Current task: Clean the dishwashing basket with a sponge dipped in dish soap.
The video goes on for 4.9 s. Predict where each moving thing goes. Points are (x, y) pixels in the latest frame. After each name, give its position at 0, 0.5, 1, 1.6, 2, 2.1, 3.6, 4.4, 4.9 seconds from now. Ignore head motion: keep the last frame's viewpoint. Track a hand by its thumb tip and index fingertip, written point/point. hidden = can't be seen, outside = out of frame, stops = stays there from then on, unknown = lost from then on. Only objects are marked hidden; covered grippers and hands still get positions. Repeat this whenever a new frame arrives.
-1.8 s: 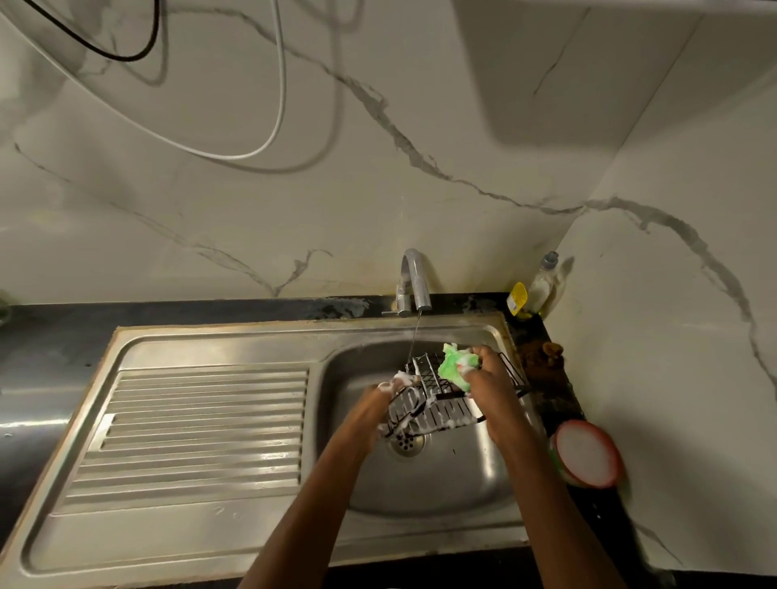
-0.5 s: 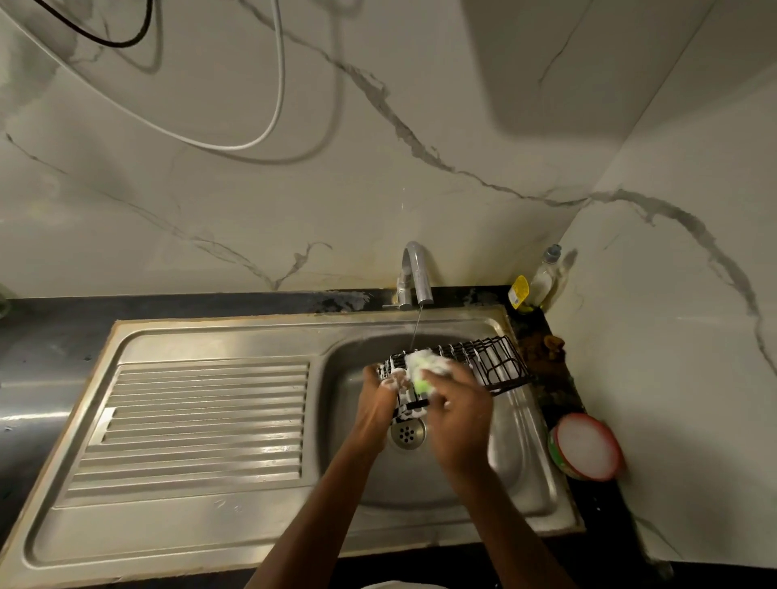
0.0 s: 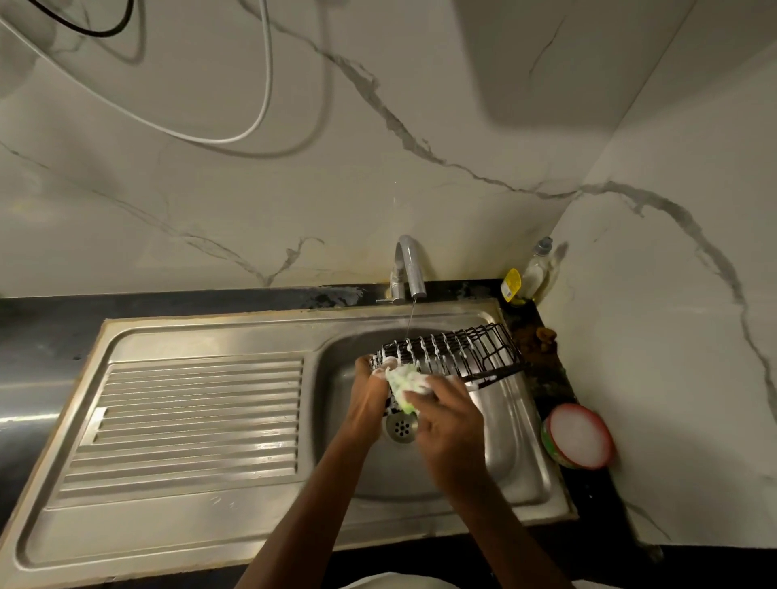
black wire basket: (444, 361) (434, 366) (434, 367) (433, 372) (431, 375) (430, 370) (404, 359) (412, 369) (413, 384)
green soapy sponge: (408, 386) (451, 367) (476, 358) (460, 338) (485, 338) (456, 344) (436, 375) (455, 360) (490, 343)
left hand: (395, 361)/(386, 365) (380, 361)/(374, 362) (377, 365)/(375, 365) (386, 370)/(378, 361) (384, 374)/(374, 359) (389, 369)/(379, 362) (344, 370)/(354, 365) (349, 374)/(354, 368) (353, 372)/(350, 363)
right hand: (427, 407)/(411, 393) (460, 382)/(464, 369) (485, 366)/(488, 344) (467, 352)/(467, 325) (496, 354)/(497, 332) (449, 365)/(449, 337) (460, 388)/(453, 364) (474, 375)/(469, 351) (506, 362)/(507, 338)

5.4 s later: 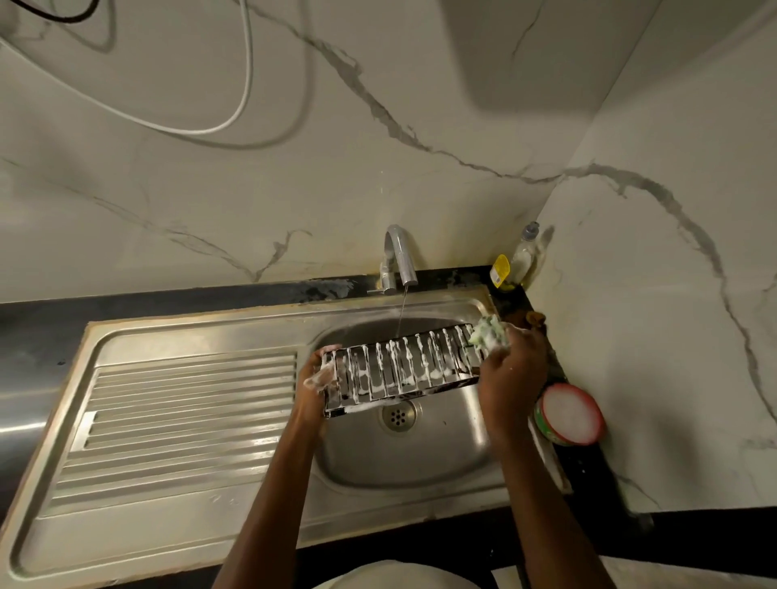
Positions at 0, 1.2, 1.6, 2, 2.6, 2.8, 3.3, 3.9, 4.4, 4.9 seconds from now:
black wire basket: (406, 368) (387, 359) (419, 373) (428, 365) (428, 358) (424, 353) (413, 369) (419, 361) (410, 366) (402, 359)
green soapy sponge: (489, 335) (471, 330) (456, 323) (424, 342) (451, 320) (398, 337) (431, 331) (392, 347) (455, 334) (435, 363)
left hand: (337, 366)/(342, 352) (313, 363)/(333, 362) (346, 367)/(357, 379) (398, 346)/(403, 354) (391, 373)/(390, 381) (397, 372)/(403, 383) (385, 370)/(379, 361) (382, 366)/(371, 357) (381, 371)/(364, 354) (377, 352)/(358, 358)
right hand: (502, 352)/(505, 330) (480, 347)/(468, 329) (461, 333)/(453, 313) (436, 356)/(425, 331) (464, 336)/(468, 314) (408, 359)/(407, 330) (435, 352)/(434, 326) (418, 353)/(413, 328) (468, 349)/(467, 325) (451, 382)/(446, 353)

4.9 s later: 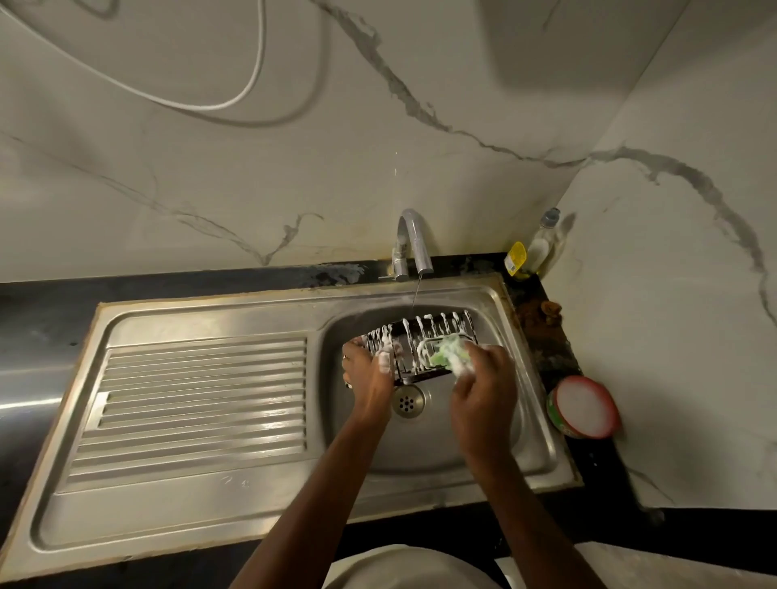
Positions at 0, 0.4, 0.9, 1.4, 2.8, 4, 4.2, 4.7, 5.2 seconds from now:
black wire basket: (415, 349) (415, 344) (421, 345) (424, 346) (402, 353) (412, 375) (409, 375) (425, 373) (423, 379)
green soapy sponge: (450, 355) (468, 351) (459, 317) (492, 324) (460, 321) (431, 346) (425, 350) (447, 343) (461, 353)
left hand: (390, 342)/(370, 347) (381, 342)/(364, 349) (370, 343)/(374, 357) (380, 340)/(387, 355) (373, 348)/(392, 341) (388, 374)/(378, 338) (390, 387)/(379, 339) (365, 335)/(369, 325) (358, 350)/(375, 355)
right hand: (467, 374)/(462, 345) (475, 368)/(472, 341) (469, 340)/(471, 312) (508, 338)/(509, 316) (477, 340)/(474, 309) (434, 350)/(425, 334) (421, 354)/(420, 350) (448, 345)/(439, 341) (467, 358)/(454, 341)

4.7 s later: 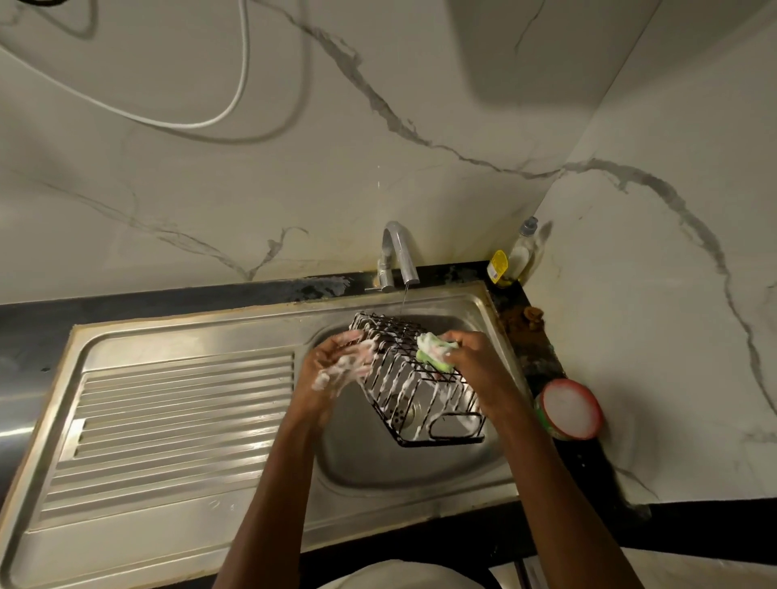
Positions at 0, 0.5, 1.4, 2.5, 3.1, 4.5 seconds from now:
black wire basket: (415, 383) (414, 389) (422, 390) (420, 370) (427, 369) (430, 370)
green soapy sponge: (436, 352) (450, 361) (470, 385) (428, 351) (428, 324) (427, 360)
left hand: (354, 348)/(358, 337) (347, 363)/(365, 367) (362, 326)/(376, 356) (354, 346)/(366, 352) (366, 352)/(383, 361) (366, 359)/(379, 364)
right hand: (437, 354)/(428, 350) (456, 366)/(443, 349) (466, 397)/(455, 383) (434, 352)/(429, 327) (430, 342)/(434, 319) (441, 365)/(442, 344)

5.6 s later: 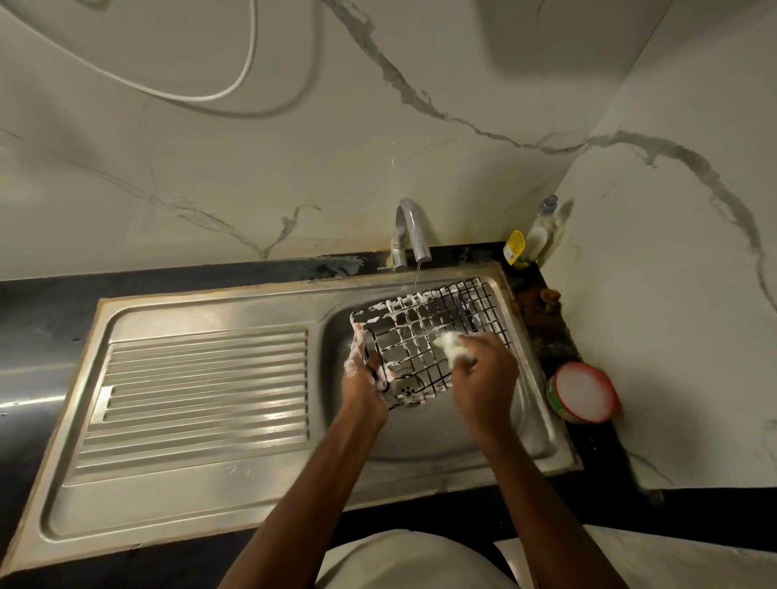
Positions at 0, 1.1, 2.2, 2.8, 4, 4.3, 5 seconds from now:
black wire basket: (429, 340) (421, 339) (403, 342) (407, 340) (414, 338) (424, 344) (410, 366)
green soapy sponge: (453, 347) (450, 355) (424, 364) (428, 347) (430, 338) (430, 315) (423, 328)
left hand: (364, 330)/(385, 339) (356, 328)/(370, 326) (348, 329)/(372, 345) (350, 328)/(368, 334) (343, 326)/(363, 331) (344, 339)/(354, 330) (336, 354)/(357, 362)
right hand: (464, 356)/(460, 341) (451, 367)/(444, 347) (441, 368)/(433, 348) (431, 356)/(436, 330) (439, 344)/(432, 325) (431, 325)/(433, 309) (438, 343)/(425, 323)

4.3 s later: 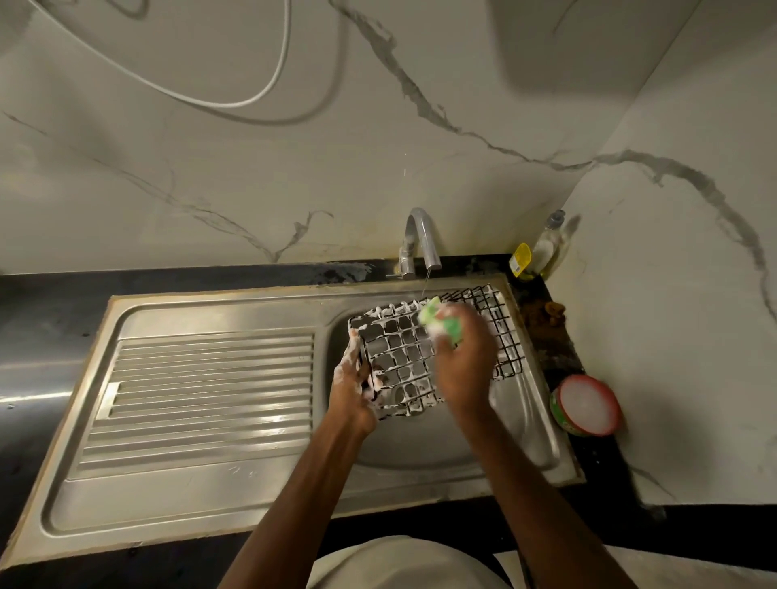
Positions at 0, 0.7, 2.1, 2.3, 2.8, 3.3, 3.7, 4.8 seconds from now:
black wire basket: (431, 351) (416, 372) (415, 376) (416, 376) (411, 371) (409, 367) (410, 367) (406, 352)
green soapy sponge: (439, 322) (431, 334) (456, 339) (421, 365) (442, 355) (476, 350) (473, 358) (415, 395)
left hand: (352, 343)/(362, 334) (344, 358)/(364, 366) (349, 360)/(365, 371) (350, 360)/(363, 366) (347, 357)/(359, 363) (341, 358)/(358, 359) (343, 357)/(358, 361) (334, 352)/(350, 349)
right hand: (440, 332)/(442, 315) (446, 349)/(433, 329) (473, 354)/(463, 338) (438, 374)/(428, 363) (469, 366)/(460, 351) (491, 370)/(483, 350) (495, 379)/(481, 356) (443, 404)/(428, 388)

